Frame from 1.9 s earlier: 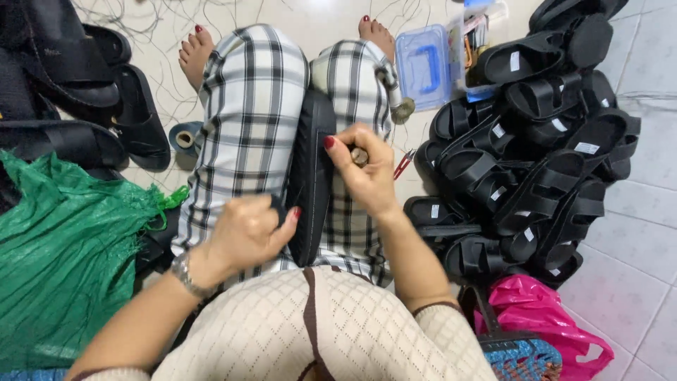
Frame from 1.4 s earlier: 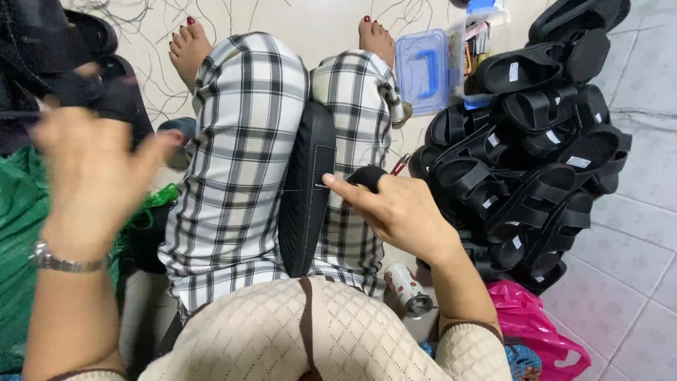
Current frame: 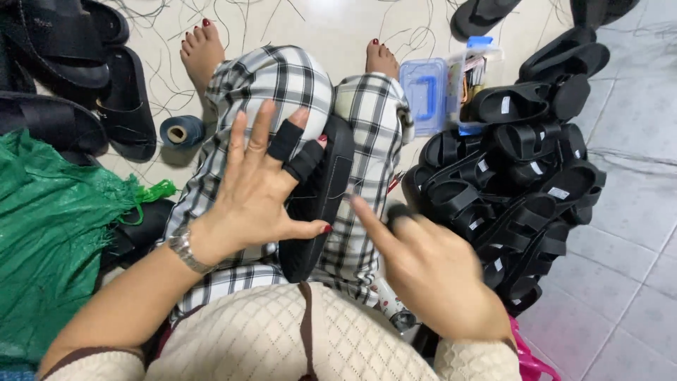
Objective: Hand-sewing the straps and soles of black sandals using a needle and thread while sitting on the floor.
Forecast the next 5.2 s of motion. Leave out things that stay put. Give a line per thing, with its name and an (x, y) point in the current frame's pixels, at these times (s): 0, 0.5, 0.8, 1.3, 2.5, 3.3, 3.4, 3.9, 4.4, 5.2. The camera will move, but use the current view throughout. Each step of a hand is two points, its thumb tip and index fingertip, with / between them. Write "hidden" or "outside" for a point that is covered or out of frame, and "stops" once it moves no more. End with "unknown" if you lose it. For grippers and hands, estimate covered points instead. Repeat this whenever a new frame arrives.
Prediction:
wooden-handled sewing awl: (389, 224) (366, 198) (366, 197) (354, 193) (351, 194) (362, 236) (361, 217) (437, 220) (406, 199) (365, 190)
length of dark sewing thread: (307, 198) (308, 198) (308, 198) hidden (308, 191) (333, 196) (327, 192) (343, 174) (334, 194) (303, 189)
left hand: (325, 233)/(327, 134) (315, 237)/(326, 136) (315, 237)/(326, 137) (314, 237)/(323, 150) (315, 222)/(306, 203) (313, 228)/(303, 177) (294, 216)/(287, 179) (166, 145)/(148, 135) (301, 221)/(302, 190) (261, 190)/(248, 108)
right hand: (413, 240)/(361, 203) (367, 212)/(345, 188) (369, 213)/(343, 188) (346, 200)/(334, 183) (352, 202)/(334, 190) (374, 226)/(377, 226) (365, 208)/(365, 192) (423, 202)/(427, 186) (366, 201)/(364, 207) (366, 201)/(345, 179)

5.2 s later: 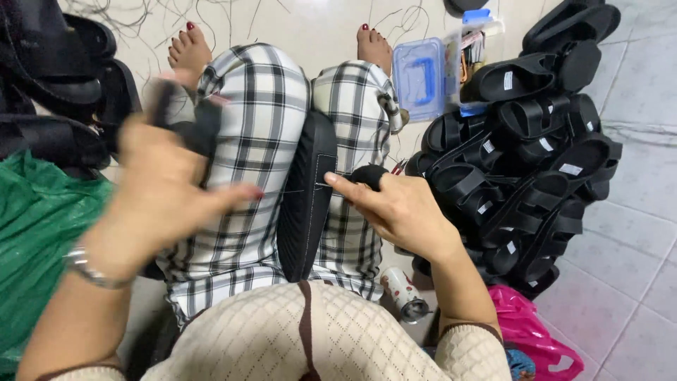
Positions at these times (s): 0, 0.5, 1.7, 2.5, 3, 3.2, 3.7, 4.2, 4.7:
wooden-handled sewing awl: (354, 187) (359, 188) (339, 185) (371, 211) (360, 201) (373, 197) (372, 205) (372, 160) (357, 183)
length of dark sewing thread: (291, 192) (296, 192) (298, 181) (309, 187) (314, 184) (309, 185) (320, 188) (305, 186) (290, 184)
left hand: (249, 196)/(225, 116) (309, 227)/(317, 129) (288, 210)/(293, 189) (298, 224)/(272, 166) (292, 205)/(283, 172) (256, 194)/(256, 189) (279, 231)/(257, 224) (292, 232)/(261, 242) (233, 178)/(193, 115)
right hand: (357, 198)/(333, 179) (366, 204)/(330, 178) (340, 193)/(326, 183) (344, 213)/(345, 192) (356, 183)/(346, 169) (379, 181)/(367, 171) (344, 208)/(344, 190) (335, 157)/(339, 166) (362, 192)/(339, 171)

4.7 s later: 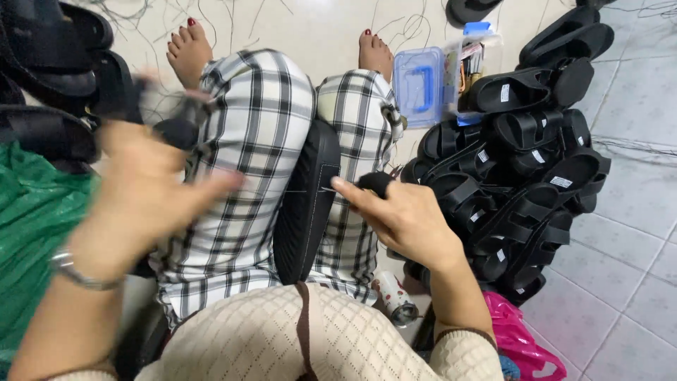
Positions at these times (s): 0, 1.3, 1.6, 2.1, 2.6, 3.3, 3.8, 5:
wooden-handled sewing awl: (360, 193) (350, 192) (346, 190) (362, 197) (361, 195) (345, 190) (391, 220) (372, 221)
length of dark sewing thread: (293, 192) (295, 196) (303, 184) (289, 207) (292, 202) (297, 194) (308, 193) (324, 208)
left hand: (235, 185)/(198, 119) (280, 215)/(264, 210) (300, 201)/(297, 189) (247, 206)/(254, 199) (297, 240)/(264, 248) (282, 204)/(283, 184) (261, 207)/(247, 164) (320, 232)/(304, 174)
right hand: (364, 202)/(343, 181) (343, 194)/(339, 185) (340, 197)/(338, 188) (369, 207)/(335, 184) (372, 204)/(329, 181) (343, 200)/(332, 182) (403, 233)/(381, 211) (342, 232)/(341, 230)

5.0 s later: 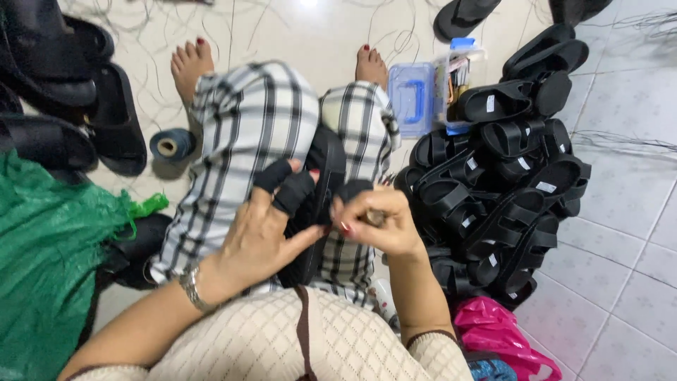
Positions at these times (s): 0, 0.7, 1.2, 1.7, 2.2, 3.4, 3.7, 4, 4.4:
black sandal with stitched sole edge: (315, 205) (317, 203) (311, 207) (311, 207) (311, 207) (308, 171) (311, 188) stops
wooden-handled sewing awl: (374, 217) (383, 226) (502, 209) (395, 206) (395, 207) (340, 179) (436, 193) (370, 188) (371, 188)
length of dark sewing thread: (328, 206) (344, 200) (343, 190) (332, 190) (333, 193) (302, 182) (296, 180) (308, 181) (308, 181)
left hand: (323, 231)/(309, 174) (327, 230)/(312, 170) (113, 136)/(69, 116) (273, 215)/(294, 222) (288, 211)/(254, 217) (304, 245)/(285, 202) (171, 190)/(160, 208) (285, 205)/(270, 146) (306, 208)/(324, 123)
right hand: (347, 228)/(345, 227) (381, 229)/(377, 226) (491, 189)/(489, 182) (363, 205)/(361, 207) (358, 205)/(352, 207) (302, 165)/(334, 110) (407, 178)/(419, 140) (367, 196)/(347, 176) (365, 194)/(341, 176)

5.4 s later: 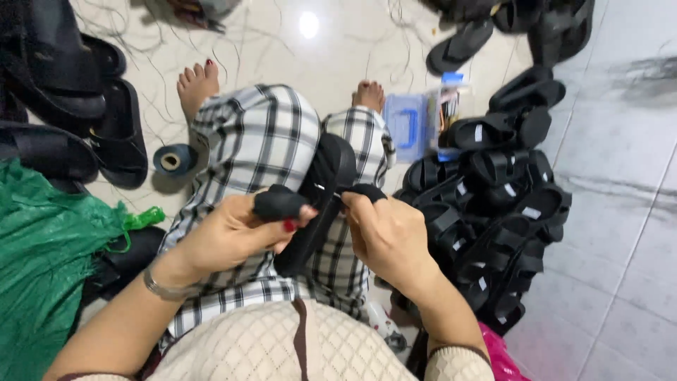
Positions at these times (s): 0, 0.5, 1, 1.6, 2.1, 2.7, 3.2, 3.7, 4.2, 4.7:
wooden-handled sewing awl: (353, 200) (421, 247) (407, 227) (399, 241) (510, 236) (396, 194) (384, 196) (377, 206) (386, 210) (365, 198)
length of dark sewing thread: (318, 192) (353, 209) (344, 207) (348, 205) (335, 199) (342, 200) (335, 202) (306, 195) (315, 196) hidden
left hand: (297, 224)/(309, 213) (322, 226)/(309, 187) (322, 227)/(311, 177) (317, 229)/(311, 183) (165, 153)/(134, 110) (307, 230)/(295, 223) (291, 248)/(255, 266) (252, 181)/(234, 115) (327, 223)/(315, 166) (324, 221)/(305, 165)
right hand: (351, 208)/(351, 204) (412, 250)/(389, 221) (366, 234)/(369, 228) (382, 240)/(371, 227) (485, 208)/(504, 190) (374, 196)/(367, 204) (358, 180)/(354, 190) (371, 216)/(355, 193) (385, 224)/(358, 187) (358, 204)/(346, 185)

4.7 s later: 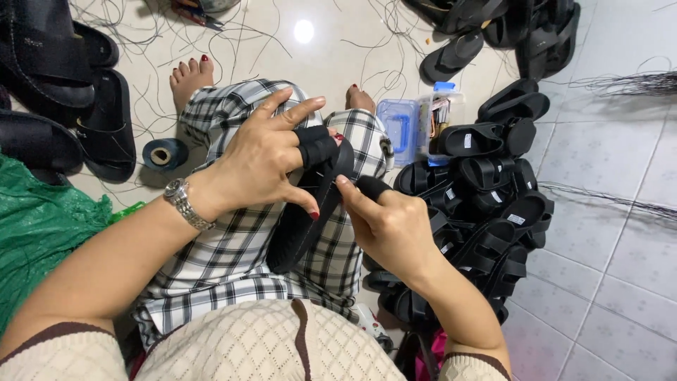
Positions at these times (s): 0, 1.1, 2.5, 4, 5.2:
wooden-handled sewing awl: (360, 196) (408, 235) (354, 216) (409, 230) (377, 197)
length of dark sewing thread: hidden (333, 192) (331, 190) (339, 192) (313, 190)
left hand: (318, 217)/(301, 161) (315, 218)/(295, 167) (300, 203)/(299, 188) (302, 213)/(266, 220) (315, 224)/(317, 154)
right hand: (352, 202)/(341, 182) (403, 246)/(394, 215) (355, 199)/(348, 194) (374, 218)/(369, 223) (375, 206)/(354, 184)

